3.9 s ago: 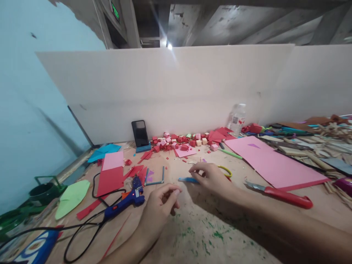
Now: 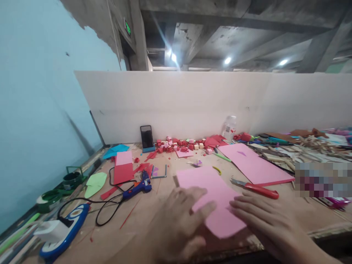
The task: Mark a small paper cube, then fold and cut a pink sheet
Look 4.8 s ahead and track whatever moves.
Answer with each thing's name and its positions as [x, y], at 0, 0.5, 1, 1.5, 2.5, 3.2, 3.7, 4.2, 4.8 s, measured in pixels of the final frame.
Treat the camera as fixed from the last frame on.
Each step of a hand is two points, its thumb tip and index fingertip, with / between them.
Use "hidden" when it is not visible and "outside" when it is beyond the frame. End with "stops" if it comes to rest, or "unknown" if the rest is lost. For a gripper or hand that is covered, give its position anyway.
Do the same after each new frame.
large pink paper sheet: [212, 197] [218, 218] [231, 260] [222, 258] outside outside outside outside outside

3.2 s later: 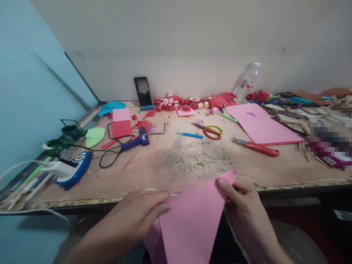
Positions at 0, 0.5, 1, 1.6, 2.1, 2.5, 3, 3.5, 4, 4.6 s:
large pink paper sheet: [190, 220] [186, 213] [175, 219] [189, 216] [190, 211] [178, 221] [177, 214] [180, 215] [185, 220] [184, 229]
left hand: [173, 203]/[168, 217] [166, 200]/[158, 213] [145, 184]/[144, 183] [156, 224]/[155, 232] [164, 211]/[165, 202] [152, 210]/[161, 192] [164, 214]/[162, 187] [172, 202]/[176, 204] [173, 206]/[175, 206] [168, 214]/[172, 214]
right hand: [217, 180]/[218, 195] [223, 184]/[207, 175] [220, 200]/[211, 207] [209, 214]/[202, 215] [215, 206]/[207, 205] [223, 224]/[204, 208] [226, 249]/[208, 185] [193, 217]/[188, 217] [199, 197]/[193, 203] [202, 206]/[196, 207]

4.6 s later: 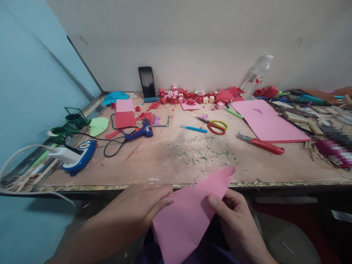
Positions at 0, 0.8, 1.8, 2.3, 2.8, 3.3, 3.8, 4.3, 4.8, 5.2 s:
large pink paper sheet: [187, 216] [190, 221] [195, 226] [189, 215] [188, 216] [190, 217] [191, 214] [194, 216] [197, 212] [198, 209]
left hand: [172, 202]/[175, 203] [170, 204]/[170, 215] [182, 200]/[155, 220] [170, 202]/[156, 218] [168, 200]/[159, 219] [168, 204]/[157, 224] [160, 210]/[168, 200] [174, 206]/[174, 207] [179, 199]/[179, 211] [176, 197]/[180, 209]
right hand: [206, 196]/[200, 197] [217, 186]/[214, 196] [231, 190]/[229, 201] [238, 180]/[234, 195] [227, 179]/[226, 193] [239, 178]/[237, 198] [225, 182]/[220, 203] [219, 180]/[224, 206] [215, 185]/[209, 195] [217, 181]/[221, 206]

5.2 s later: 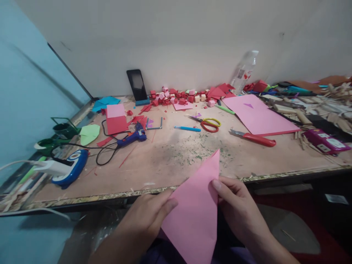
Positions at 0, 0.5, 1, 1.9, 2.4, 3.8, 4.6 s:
large pink paper sheet: [194, 210] [195, 202] [192, 194] [175, 191] [172, 193] [202, 206] [206, 211]
left hand: [171, 201]/[177, 212] [170, 197]/[177, 189] [168, 187]/[171, 196] [151, 174]/[159, 172] [147, 176]/[152, 171] [181, 206]/[176, 224] [182, 212]/[177, 227]
right hand: [210, 181]/[216, 205] [205, 188]/[204, 205] [206, 198]/[209, 219] [205, 204]/[211, 225] [212, 213]/[211, 223] unknown

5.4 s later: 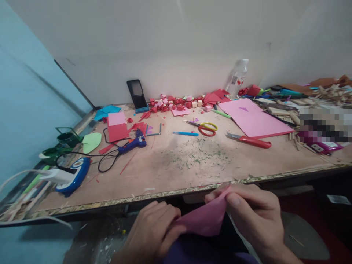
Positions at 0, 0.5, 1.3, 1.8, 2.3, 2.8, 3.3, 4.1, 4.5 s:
large pink paper sheet: [205, 217] [187, 205] [164, 189] [156, 180] [155, 196] [192, 207] [185, 181] [194, 218] [189, 216]

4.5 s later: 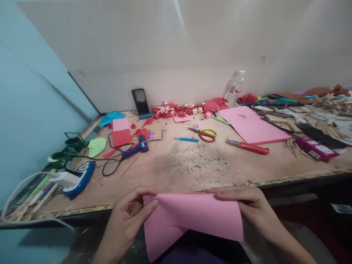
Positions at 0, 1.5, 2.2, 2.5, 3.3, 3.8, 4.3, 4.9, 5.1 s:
large pink paper sheet: [190, 218] [195, 225] [196, 230] [198, 234] [200, 231] [198, 226] [193, 221] [190, 216] [195, 232]
left hand: [156, 200]/[154, 199] [192, 212]/[185, 223] [186, 211]/[179, 224] [185, 211]/[178, 225] [196, 216]/[192, 228] [185, 202]/[181, 217] [167, 199]/[164, 209] [159, 198]/[156, 209] [163, 205]/[161, 216]
right hand: [222, 195]/[215, 194] [206, 215]/[204, 217] [212, 212]/[209, 223] [213, 210]/[210, 221] [205, 213]/[203, 228] [209, 208]/[207, 220] [217, 208]/[213, 218] [218, 209]/[213, 219] [211, 219]/[205, 223]

